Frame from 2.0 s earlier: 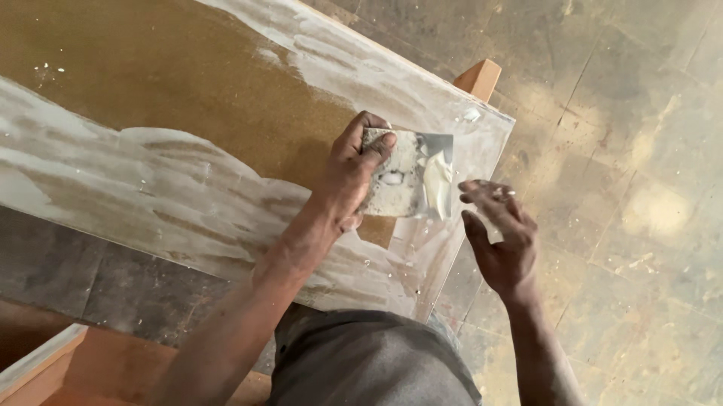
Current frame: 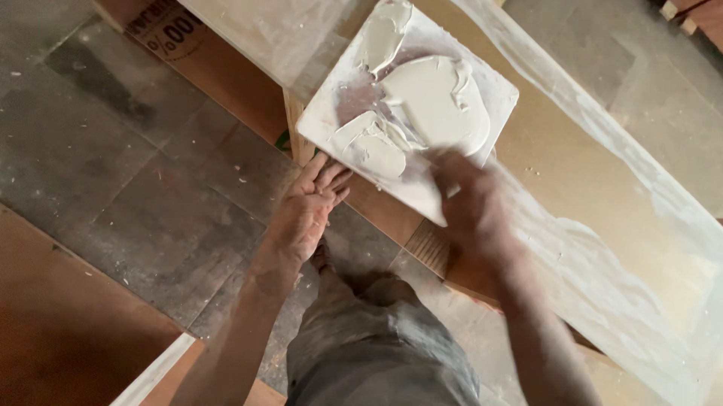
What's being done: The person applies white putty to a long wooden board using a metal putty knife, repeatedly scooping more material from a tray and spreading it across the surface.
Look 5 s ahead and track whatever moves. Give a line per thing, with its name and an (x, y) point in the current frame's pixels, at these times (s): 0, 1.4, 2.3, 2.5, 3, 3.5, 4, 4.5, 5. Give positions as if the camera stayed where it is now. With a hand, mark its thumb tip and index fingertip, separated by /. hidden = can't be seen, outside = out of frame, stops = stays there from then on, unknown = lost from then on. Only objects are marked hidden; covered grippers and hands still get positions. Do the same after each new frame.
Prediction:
metal putty knife: (450, 161) (471, 165) (553, 277) (591, 324) (599, 315) (614, 315) (630, 295) (632, 264) (635, 268)
left hand: (334, 194)/(332, 151) (445, 215)/(429, 205) (558, 249)/(555, 242) (598, 293)/(589, 289) (613, 288)/(597, 282) (621, 288)/(618, 276) (603, 288)/(593, 294) (586, 234)/(588, 232) (583, 213)/(597, 203)
right hand: (448, 185)/(429, 167) (470, 194)/(455, 177) (577, 347)/(584, 325) (561, 353)/(606, 322) (600, 364)/(626, 342) (586, 342)/(656, 325) (624, 325)/(611, 303) (633, 282)/(623, 260) (651, 274)/(646, 262)

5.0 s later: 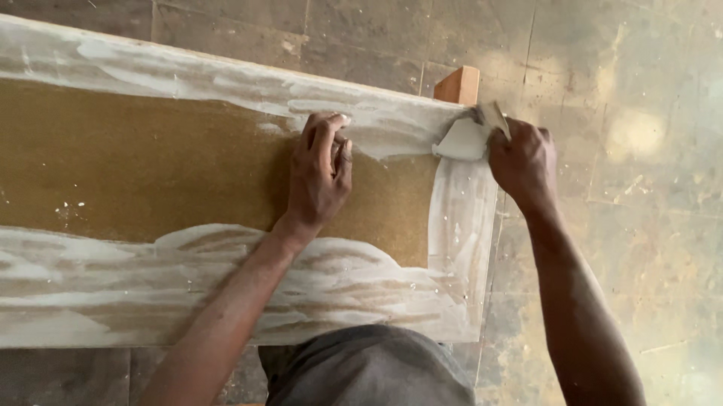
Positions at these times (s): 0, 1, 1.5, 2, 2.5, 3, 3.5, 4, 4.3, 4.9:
metal putty knife: (479, 132) (475, 169) (409, 224) (412, 232) (398, 203) (397, 208) (381, 183) (374, 190) stops
left hand: (344, 137)/(347, 117) (453, 194)/(433, 193) (406, 182)/(410, 170) (413, 193)/(413, 180) (386, 172)/(382, 162) (389, 178)/(386, 166) (364, 159)/(356, 146) (356, 163)/(351, 151) (353, 161)/(350, 147) (357, 157)/(354, 146)
right hand: (495, 130)/(489, 117) (468, 186)/(464, 168) (458, 213)/(450, 180) (454, 234)/(448, 201) (435, 234)/(459, 175) (443, 221)/(463, 177) (436, 228)/(432, 209) (460, 167)/(449, 133) (482, 175)/(466, 125) (468, 172)/(449, 142)

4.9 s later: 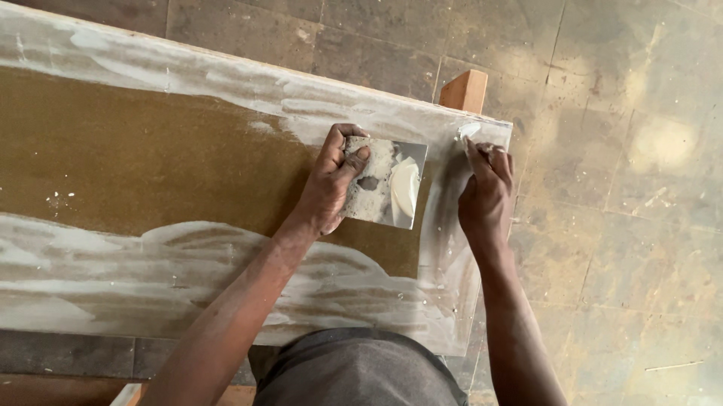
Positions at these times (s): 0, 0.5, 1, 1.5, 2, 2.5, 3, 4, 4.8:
metal putty knife: (383, 183) (389, 193) (387, 187) (424, 223) (413, 221) (378, 185) (378, 189) (381, 190) (387, 198)
left hand: (368, 151)/(365, 139) (377, 163)/(374, 148) (373, 162)/(364, 147) (415, 193)/(412, 182) (402, 194)/(400, 181) (364, 160)/(353, 149) (364, 166)/(355, 150) (367, 166)/(360, 153) (375, 169)/(371, 154)
right hand: (483, 174)/(465, 142) (435, 226)/(423, 197) (456, 234)/(451, 211) (440, 263)/(466, 209) (453, 246)/(453, 221) (476, 203)/(473, 183) (485, 217)/(462, 184) (446, 244)/(440, 230) (478, 236)/(458, 200)

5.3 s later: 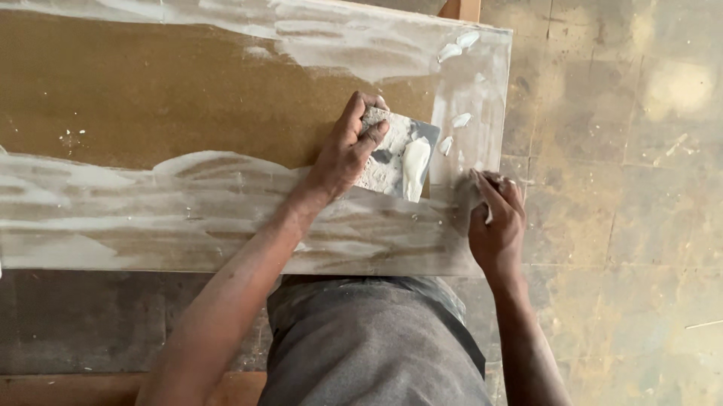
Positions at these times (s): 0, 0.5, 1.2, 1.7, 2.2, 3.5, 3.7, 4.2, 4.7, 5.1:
metal putty knife: (395, 155) (393, 145) (384, 155) (385, 159) (389, 163) (386, 161) (387, 162) (385, 161) (385, 158) (382, 188)
left hand: (386, 125)/(384, 114) (379, 114)/(375, 104) (370, 130)/(362, 118) (370, 132)/(365, 119) (378, 132)/(374, 120) (375, 133)/(372, 120) (375, 133)/(373, 121) (374, 132)/(370, 119) (373, 128)/(369, 116) (373, 158)/(371, 148)
right hand: (490, 206)/(478, 173) (476, 211)/(459, 164) (465, 190)/(461, 171) (473, 166)/(447, 135) (485, 168)/(467, 142) (488, 160)/(470, 125) (489, 157)/(472, 130) (484, 191)/(477, 179) (477, 224)/(446, 195) (419, 237)/(402, 217)

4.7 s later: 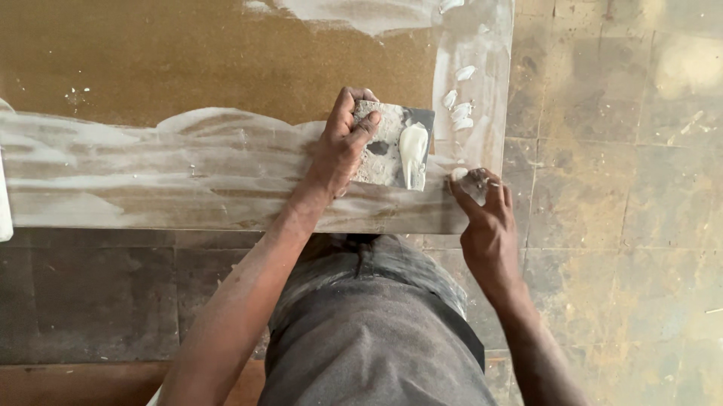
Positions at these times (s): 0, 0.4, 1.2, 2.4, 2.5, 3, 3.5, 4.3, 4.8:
metal putty knife: (391, 145) (388, 176) (381, 172) (394, 177) (391, 173) (387, 167) (388, 169) (346, 219) (278, 204)
left hand: (379, 114)/(375, 103) (379, 146)/(377, 136) (367, 141)/(362, 133) (384, 142)/(382, 129) (377, 141)/(375, 129) (377, 131)/(376, 122) (375, 137)/(375, 126) (329, 188)/(325, 175) (253, 180)/(250, 174)
right hand: (485, 213)/(454, 184) (426, 226)/(409, 206) (478, 219)/(452, 186) (431, 226)/(432, 192) (424, 232)/(422, 205) (472, 225)/(476, 192) (473, 246)/(474, 194) (398, 253)/(401, 211) (325, 272)/(310, 251)

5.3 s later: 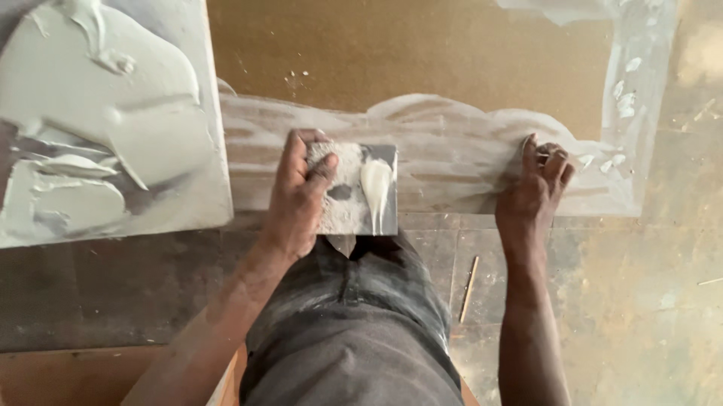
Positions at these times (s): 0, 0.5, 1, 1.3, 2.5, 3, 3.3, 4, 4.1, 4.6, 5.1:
metal putty knife: (354, 188) (387, 213) (356, 176) (361, 186) (285, 175) (210, 183) (223, 179) (162, 186) (67, 188) outside (11, 185)
square white putty tray: (104, 118) (104, 118) (104, 118) (104, 118) (104, 118) (104, 118) (104, 118) (104, 118) (104, 118) (104, 118) (138, 76)
left hand: (334, 160)/(328, 147) (373, 181)/(369, 168) (334, 151)/(325, 139) (340, 160)/(333, 149) (260, 154)/(254, 144) (175, 164)/(167, 153) (189, 160)/(183, 150) (113, 170)/(101, 156) outside outside outside
right hand: (527, 191)/(530, 141) (429, 234)/(418, 210) (468, 214)/(465, 194) (476, 219)/(460, 171) (419, 195)/(410, 167) (379, 204)/(368, 182) (372, 190)/(362, 170) (376, 208)/(374, 186) (347, 219)/(346, 193) (248, 217)/(274, 153) (291, 142)/(337, 84)

